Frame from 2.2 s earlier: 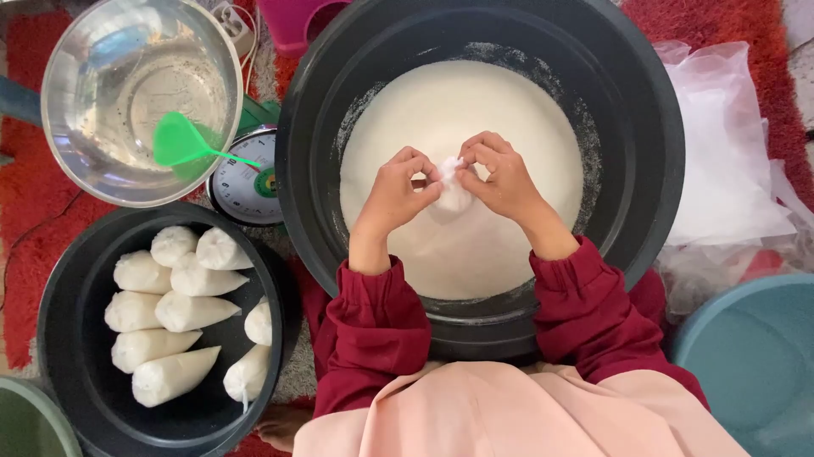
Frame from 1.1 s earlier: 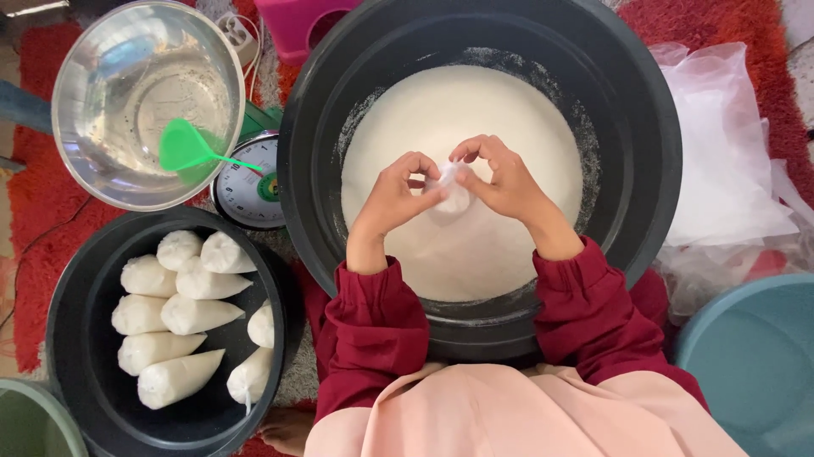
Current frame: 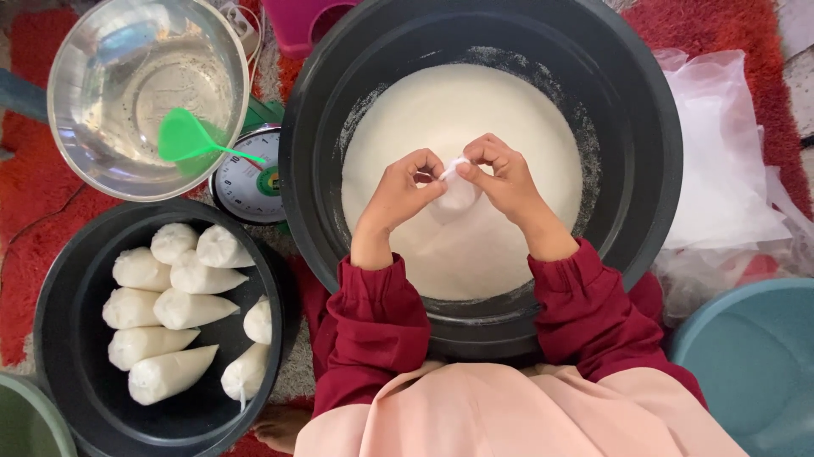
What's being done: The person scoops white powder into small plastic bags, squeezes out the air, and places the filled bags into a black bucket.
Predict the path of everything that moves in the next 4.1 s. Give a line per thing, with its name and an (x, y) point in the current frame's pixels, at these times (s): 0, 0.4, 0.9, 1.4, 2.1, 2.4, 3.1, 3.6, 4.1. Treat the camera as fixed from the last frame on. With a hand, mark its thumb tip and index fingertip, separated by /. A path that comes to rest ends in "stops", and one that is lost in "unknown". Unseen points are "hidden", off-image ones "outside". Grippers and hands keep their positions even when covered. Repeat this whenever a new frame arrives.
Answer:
left hand: (444, 185)/(442, 179) (442, 183)/(441, 172) (445, 168)/(448, 171) (457, 162)/(449, 171) (462, 176)/(449, 146) (450, 152)/(440, 165) (447, 157)/(441, 172) (403, 133)/(417, 157) (405, 133)/(417, 158)
right hand: (458, 165)/(463, 168) (457, 182)/(463, 164) (462, 163)/(469, 167) (462, 164)/(471, 163) (459, 167)/(464, 165) (476, 159)/(481, 155) (444, 188)/(462, 158) (462, 192)/(471, 200) (466, 193)/(493, 196)

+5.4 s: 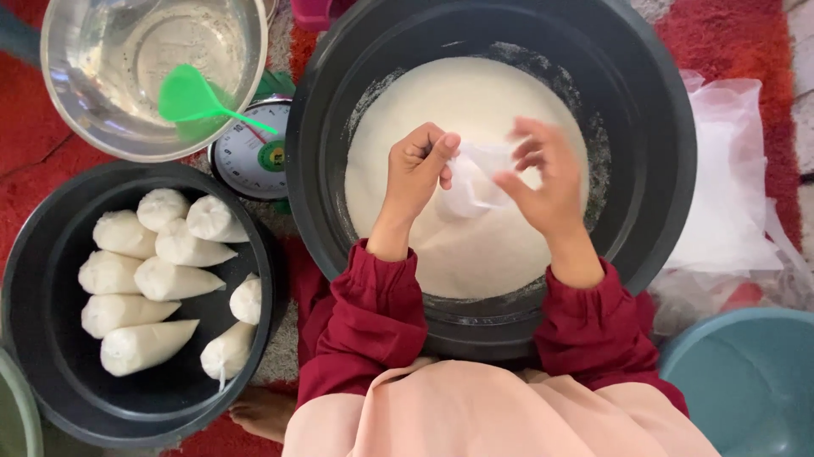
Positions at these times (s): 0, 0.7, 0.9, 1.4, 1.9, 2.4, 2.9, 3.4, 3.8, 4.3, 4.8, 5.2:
clear plastic bag of white powder: (473, 180) (478, 179) (482, 178) (463, 170) (464, 139) (528, 124) (543, 126) (548, 128) (554, 127) (546, 137) (533, 146) (530, 141)
left hand: (453, 133)/(456, 153) (453, 155)/(445, 174) (478, 220)/(468, 117) (436, 132)/(460, 154) (370, 128)/(402, 111) (440, 132)/(472, 131) (430, 139)/(460, 121) (437, 141)/(472, 125) (460, 141)/(489, 134) (461, 142)/(493, 140) (459, 139)/(492, 142) (465, 140)/(497, 138)
right hand: (488, 176)/(519, 119) (539, 135)/(536, 146) (541, 133)/(538, 132) (541, 125)/(530, 121) (518, 138)/(502, 128) (577, 136)/(530, 112) (570, 133)/(566, 108) (582, 133)/(580, 110) (581, 137)/(590, 113) (575, 152)/(590, 124) (576, 144)/(566, 116) (595, 109)/(589, 109)

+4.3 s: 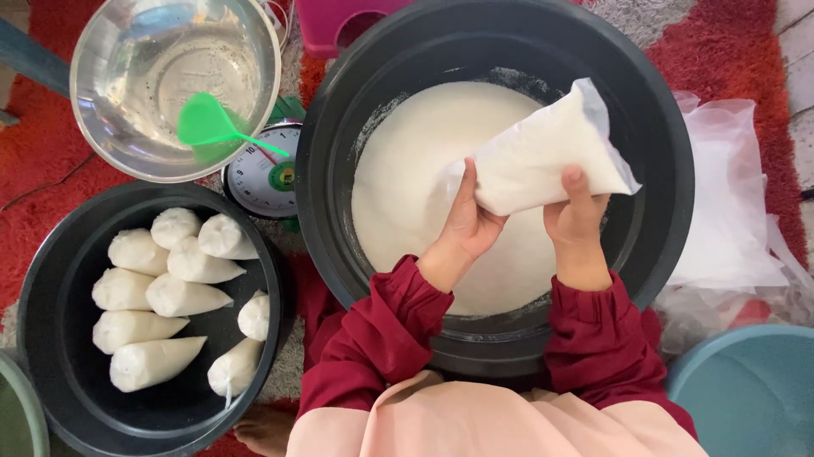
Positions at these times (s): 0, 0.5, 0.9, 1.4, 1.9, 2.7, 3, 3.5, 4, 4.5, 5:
clear plastic bag of white powder: (544, 155) (531, 163) (528, 158) (524, 153) (528, 155) (534, 150) (534, 149) (536, 150) (539, 149) stops
left hand: (464, 159)/(494, 158) (462, 157)/(494, 160) (468, 158)/(498, 156) (465, 156)/(495, 156) (468, 154)/(500, 153) (468, 156)/(504, 156) (469, 156)/(505, 156) stops
right hand: (571, 168)/(585, 142) (570, 159)/(560, 135) (587, 128)/(581, 128) (567, 143)/(562, 130) (563, 140)/(577, 131) (573, 111)/(581, 108) (571, 111)/(581, 112) (576, 112)/(585, 111) (578, 111)/(593, 108) (587, 112)/(596, 110) (588, 107)/(603, 107)

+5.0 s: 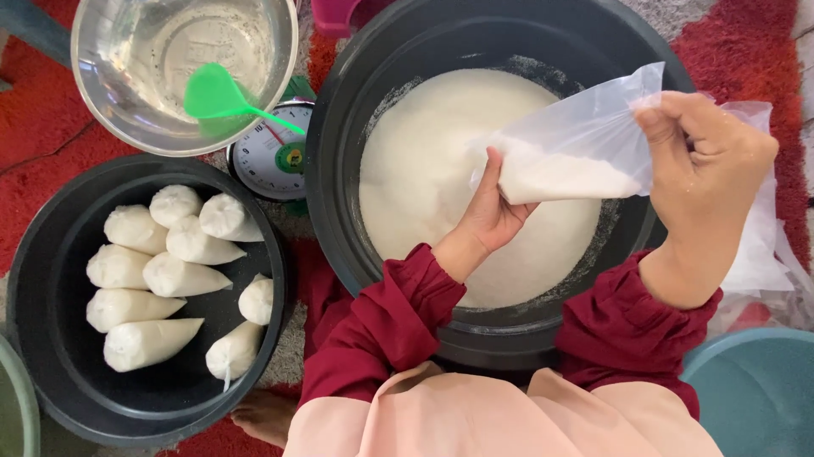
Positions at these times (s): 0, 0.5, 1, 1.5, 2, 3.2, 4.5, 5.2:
clear plastic bag of white powder: (572, 145) (573, 140) (574, 137) (591, 128) (582, 131) (591, 118) (573, 130) (564, 137)
left hand: (491, 148)/(530, 152) (487, 148)/(527, 152) (483, 147)/(524, 151) (489, 146)/(533, 151) (469, 137)/(471, 185) (453, 124)/(470, 120) (486, 147)/(477, 105) (470, 131)/(474, 103)
right hand: (631, 105)/(647, 105) (637, 99)/(651, 102) (634, 96)/(649, 101) (652, 89)/(662, 93) (638, 97)/(657, 97) (710, 91)/(732, 58) (670, 108)/(660, 126) (653, 109)/(658, 120)

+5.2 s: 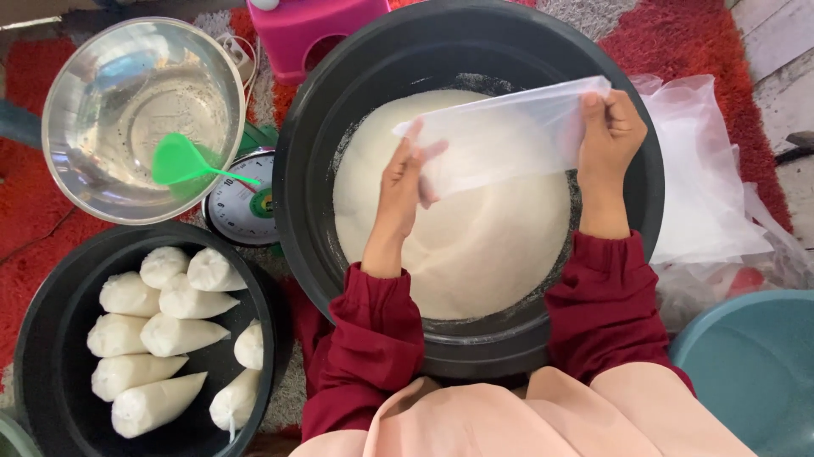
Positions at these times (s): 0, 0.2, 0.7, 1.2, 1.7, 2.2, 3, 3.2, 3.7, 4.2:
clear plastic bag of white powder: (504, 136) (503, 132) (511, 130) (516, 128) (514, 127) (508, 133) (523, 133) (525, 126) (520, 124) (516, 129)
left hand: (415, 147)/(417, 120) (421, 150)/(415, 121) (431, 161)/(426, 135) (427, 163)/(436, 138) (418, 163)/(427, 138) (435, 163)/(442, 163) (406, 145)/(413, 146) (407, 144)/(416, 139) (433, 172)/(428, 130) (428, 159)/(429, 135)
right hand: (578, 96)/(586, 105) (576, 92)/(587, 112) (598, 90)/(593, 100) (603, 89)/(594, 105) (601, 91)/(590, 102) (595, 94)/(591, 106) (550, 123)/(533, 111) (562, 118)/(534, 116) (522, 121)/(527, 127) (544, 124)/(547, 91)

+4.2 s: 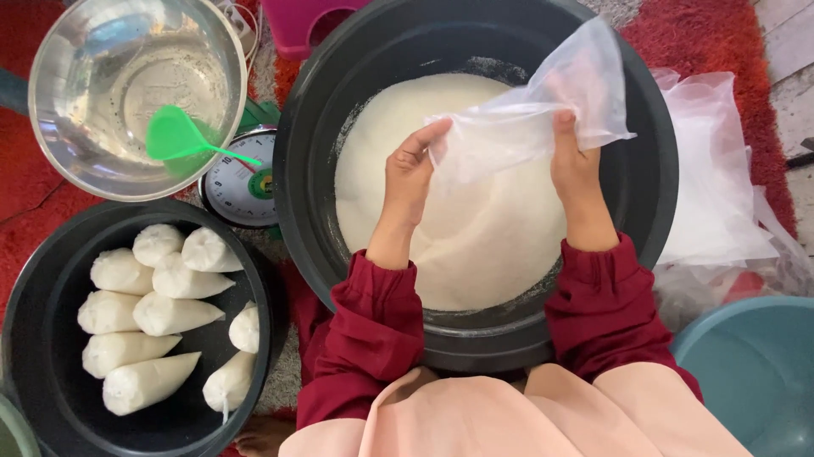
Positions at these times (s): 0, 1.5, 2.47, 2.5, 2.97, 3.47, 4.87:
clear plastic bag of white powder: (537, 118) (528, 115) (759, 88) (777, 80) hidden hidden hidden
knotted plastic bag of white powder: (209, 251) (209, 251) (209, 251) (209, 251) (209, 251) (209, 251) (206, 234)
left hand: (442, 146)/(444, 121) (447, 145)/(423, 103) (437, 135)/(427, 115) (436, 135)/(427, 115) (430, 128)/(419, 108) (436, 120)/(424, 99) (229, 236)/(188, 218)
right hand: (568, 114)/(572, 79) (571, 114)/(562, 87) (777, 114)/(763, 103) (797, 122)/(783, 112) (746, 188)/(754, 168) (655, 100)/(627, 65) (514, 108)/(514, 94)

